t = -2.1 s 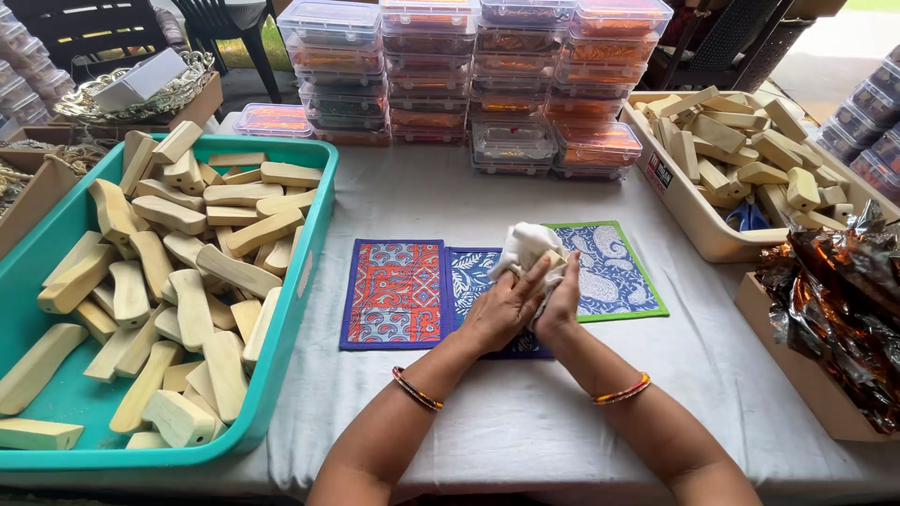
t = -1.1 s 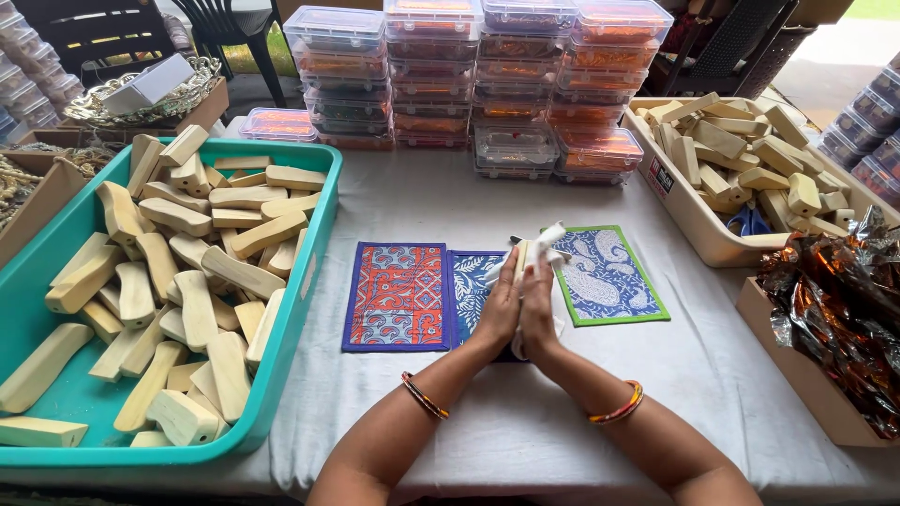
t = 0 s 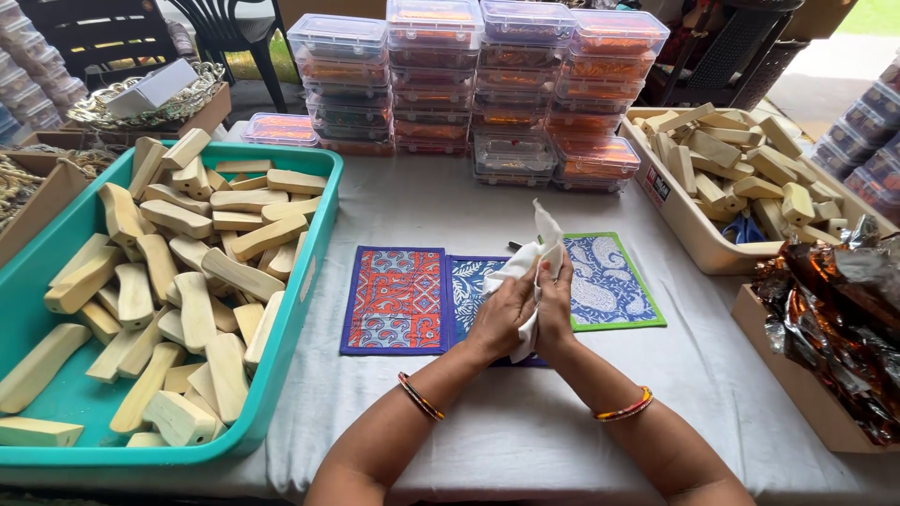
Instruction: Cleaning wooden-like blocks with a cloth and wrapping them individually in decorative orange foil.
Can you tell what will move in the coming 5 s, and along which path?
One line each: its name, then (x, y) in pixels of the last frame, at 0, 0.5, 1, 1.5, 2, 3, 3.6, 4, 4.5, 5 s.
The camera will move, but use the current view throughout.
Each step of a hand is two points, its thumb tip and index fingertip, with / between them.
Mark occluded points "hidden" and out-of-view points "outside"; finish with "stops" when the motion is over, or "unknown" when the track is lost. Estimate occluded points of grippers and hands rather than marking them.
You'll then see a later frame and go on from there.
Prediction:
white cloth: (534, 260) (524, 275) (526, 270) (532, 281) (520, 295) (512, 275) (506, 331) (502, 330) (501, 283) (503, 336)
pair of pale wooden blocks: (545, 279) (541, 276) (550, 279) (524, 261) (505, 283) hidden (490, 273) (473, 273) (477, 273) (481, 273)
left hand: (537, 295)/(537, 256) (537, 292)/(537, 262) (544, 297)/(549, 264) (521, 291)/(527, 247) (510, 266)/(497, 248) (500, 266)/(520, 253) (484, 263)/(482, 237) (448, 256)/(445, 233) (490, 264)/(508, 251) (486, 265)/(473, 241)
right hand: (549, 262)/(553, 245) (563, 260)/(551, 255) (574, 252)/(550, 254) (533, 264)/(537, 245) (520, 269)/(515, 271) (516, 280)/(510, 249) (509, 278)/(497, 272) (509, 284)/(502, 274) (508, 280)/(513, 245) (504, 284)/(496, 275)

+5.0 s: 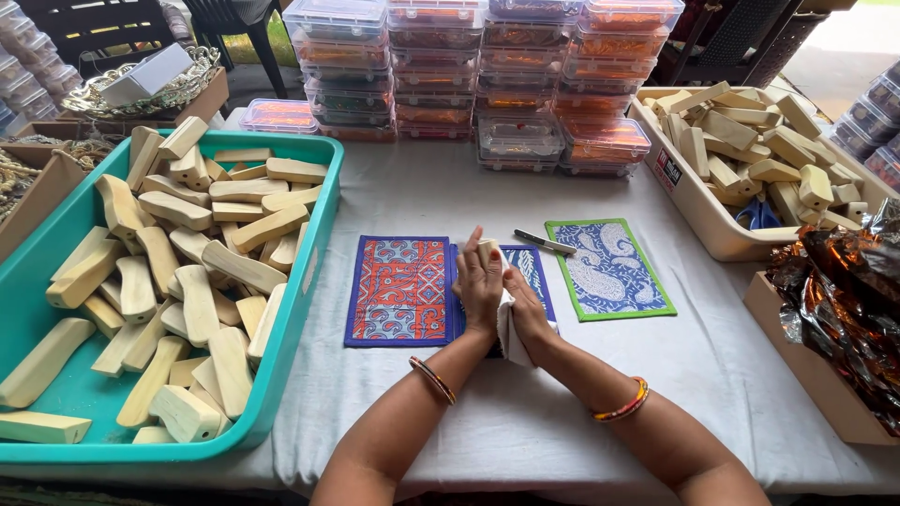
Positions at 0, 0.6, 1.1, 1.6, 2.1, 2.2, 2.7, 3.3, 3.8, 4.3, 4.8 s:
white cloth: (510, 326) (523, 313) (516, 280) (529, 328) (518, 317) (517, 316) (512, 333) (500, 293) (520, 276) (508, 326) (509, 297)
pair of pale wooden blocks: (487, 261) (486, 269) (502, 266) (503, 258) (499, 274) (499, 274) (494, 270) hidden hidden (477, 254) (492, 252)
left hand: (492, 253)/(478, 229) (474, 252)/(468, 230) (490, 244)/(500, 228) (500, 257)/(497, 230) (486, 254)/(489, 230) (486, 254)/(488, 230) (483, 251)/(484, 226) (465, 242)/(469, 220) (516, 258)/(518, 227) (464, 246)/(466, 222) (465, 243)/(474, 235)
right hand: (511, 272)/(502, 263) (504, 272)/(502, 277) (497, 288)/(507, 245) (517, 265)/(512, 256) (516, 264)/(504, 255) (518, 263)/(512, 256) (507, 274)/(506, 256) (499, 284)/(493, 258) (526, 272)/(531, 238) (490, 279)/(487, 257) (517, 265)/(525, 246)

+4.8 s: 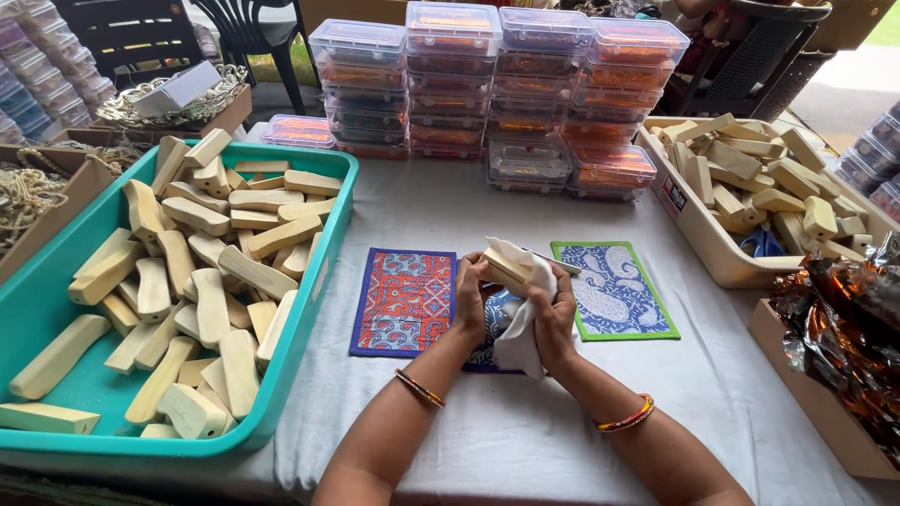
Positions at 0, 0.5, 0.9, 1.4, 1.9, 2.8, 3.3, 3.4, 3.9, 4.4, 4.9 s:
white cloth: (522, 316) (550, 304) (536, 277) (547, 285) (659, 246) (662, 271) stops
pair of pale wooden blocks: (506, 271) (535, 299) (528, 318) (519, 344) (530, 332) (549, 311) (541, 313) (538, 308) (494, 285) (496, 276) (501, 276)
orange and silver foil sheet: hidden hidden hidden hidden hidden (863, 303) (871, 285) (867, 280) (533, 291) (533, 317) (536, 321)
left hand: (480, 262)/(489, 254) (530, 282)/(538, 274) (525, 281)/(541, 262) (547, 297)/(550, 291) (556, 333)/(554, 288) (554, 333)/(546, 301) (550, 340)/(541, 297) (546, 338)/(536, 294) (497, 304)/(491, 274) (506, 290)/(482, 259) (511, 287)/(489, 263)
right hand: (531, 285)/(538, 267) (561, 278)/(550, 267) (533, 285)/(542, 248) (581, 258)/(560, 280) (618, 257)/(638, 242) (877, 309)/(885, 300) (834, 289)/(846, 293) (839, 284)/(849, 286) (545, 301)/(549, 299) (528, 330)/(533, 308) (537, 333)/(529, 308)

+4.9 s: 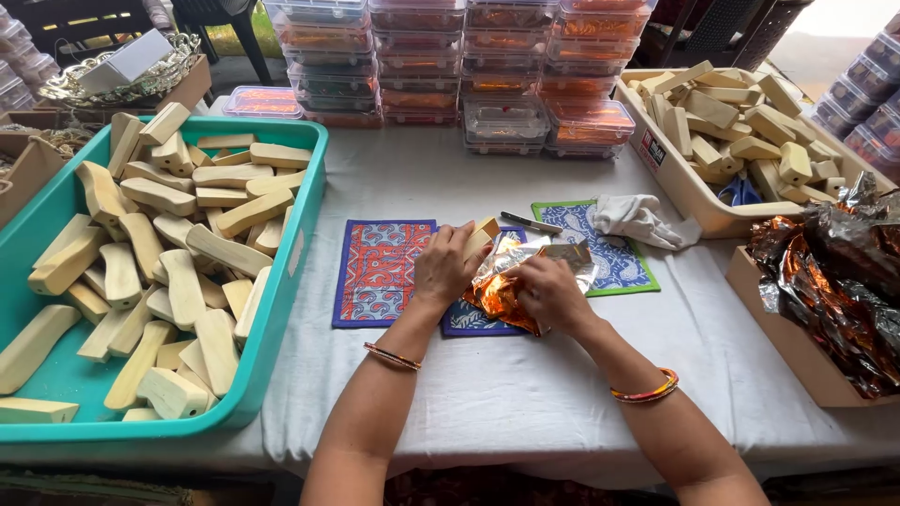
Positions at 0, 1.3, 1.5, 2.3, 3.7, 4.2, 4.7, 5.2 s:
pair of pale wooden blocks: (481, 236) (475, 220) (504, 245) (502, 266) (503, 269) (504, 267) (500, 267) (487, 254)
orange and silver foil sheet: (517, 278) (509, 270) (526, 260) (536, 289) (538, 286) (540, 282) (526, 283) (511, 277)
orange foil piece: hidden hidden hidden (590, 243) (892, 367) hidden hidden hidden
left hand: (491, 246)/(469, 224) (473, 230)/(449, 195) (516, 261)/(475, 203) (515, 293)/(495, 248) (506, 294)/(494, 254) (512, 290)/(494, 253) (503, 287)/(487, 257) (491, 271)/(476, 248)
right hand: (519, 290)/(511, 266) (522, 271)/(525, 273) (535, 260)/(533, 261) (613, 245)/(610, 224) (831, 359)/(874, 367) (820, 347)/(861, 372) (542, 294)/(542, 230) (530, 295)/(526, 226)

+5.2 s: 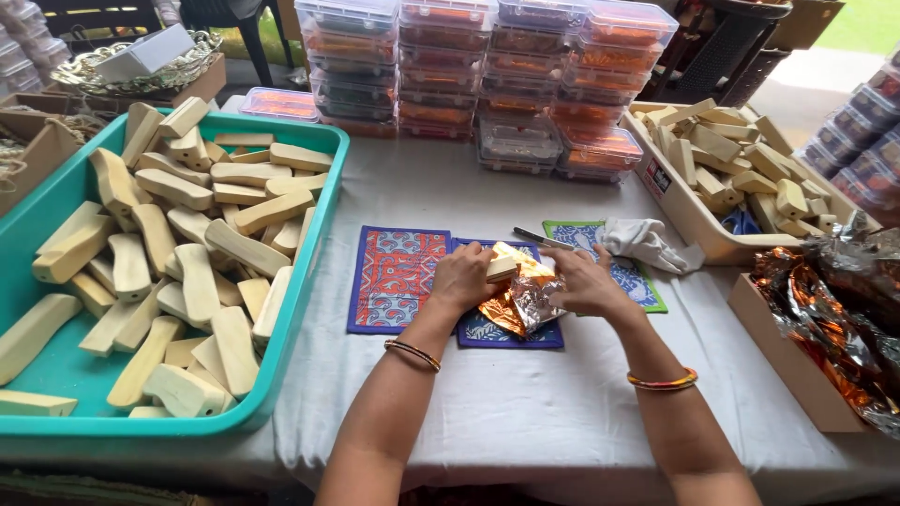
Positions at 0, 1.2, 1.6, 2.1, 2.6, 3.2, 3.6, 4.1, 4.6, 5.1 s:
pair of pale wooden blocks: (499, 268) (504, 245) (468, 228) (471, 259) (497, 277) (487, 280) (496, 278) (496, 280) (504, 282) (502, 284)
orange and silver foil sheet: (522, 292) (542, 264) (493, 218) (487, 276) (477, 264) (480, 259) (488, 249) (490, 265) (492, 252) (487, 262)
left hand: (502, 286)/(488, 262) (506, 266)/(510, 255) (467, 227)/(464, 230) (485, 273)/(455, 236) (510, 316)/(497, 261) (485, 309)/(475, 269) (482, 311)/(483, 253) (493, 306)/(482, 262) (498, 295)/(500, 266) (492, 300)/(495, 270)
right hand: (541, 311)/(539, 243) (564, 244)/(548, 235) (527, 275)/(514, 256) (505, 289)/(503, 275) (533, 265)/(535, 250) (498, 301)/(503, 263) (511, 294)/(511, 265) (518, 296)/(510, 269) (515, 311)/(513, 269) (536, 323)/(532, 313)

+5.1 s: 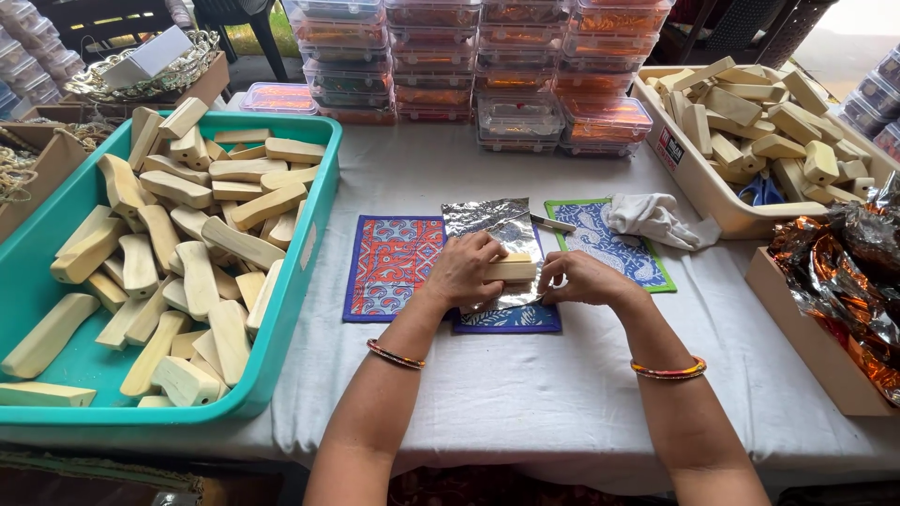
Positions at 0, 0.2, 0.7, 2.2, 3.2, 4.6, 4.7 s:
orange and silver foil sheet: (491, 246) (490, 246) (494, 239) (505, 241) (506, 254) (508, 240) (508, 240)
left hand: (498, 285)/(500, 254) (499, 286)/(500, 257) (514, 269)/(506, 258) (501, 265)/(498, 261) (512, 297)/(492, 287) (497, 283)/(505, 254) (500, 283)/(503, 251)
right hand: (544, 307)/(539, 297) (536, 296)/(535, 291) (535, 263)/(537, 262) (515, 287)/(507, 268) (518, 291)/(510, 275) (520, 278)/(515, 260) (519, 276)/(516, 256)

